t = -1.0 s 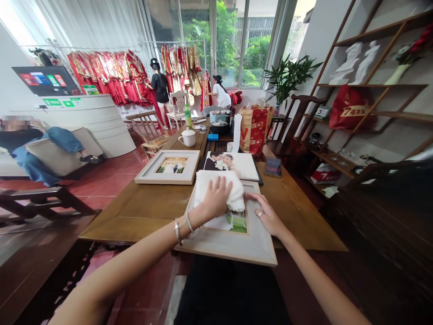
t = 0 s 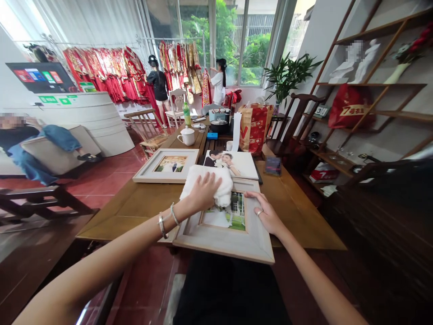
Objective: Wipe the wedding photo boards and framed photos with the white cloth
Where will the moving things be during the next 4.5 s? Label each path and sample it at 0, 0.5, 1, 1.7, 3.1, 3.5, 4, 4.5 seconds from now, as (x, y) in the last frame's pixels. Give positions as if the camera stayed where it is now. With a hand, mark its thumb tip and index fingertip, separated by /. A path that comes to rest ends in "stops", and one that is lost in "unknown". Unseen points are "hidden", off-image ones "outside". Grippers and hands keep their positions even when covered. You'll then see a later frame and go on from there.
white cloth: (208, 186) (193, 239) (201, 185) (198, 222) (213, 181) (233, 257) (226, 195) (235, 229)
left hand: (207, 197)/(221, 180) (171, 267)/(213, 232) (197, 199)/(212, 179) (189, 244)/(212, 214) (212, 194)/(227, 177) (227, 278)/(250, 244) (226, 211)/(239, 192) (232, 241)/(248, 217)
right hand: (257, 211)/(246, 195) (257, 209)/(248, 193) (257, 208)/(247, 192) (256, 209)/(246, 193) (257, 209)/(246, 192) (257, 209)/(245, 193) (255, 208)/(250, 185) (255, 202)/(250, 186)

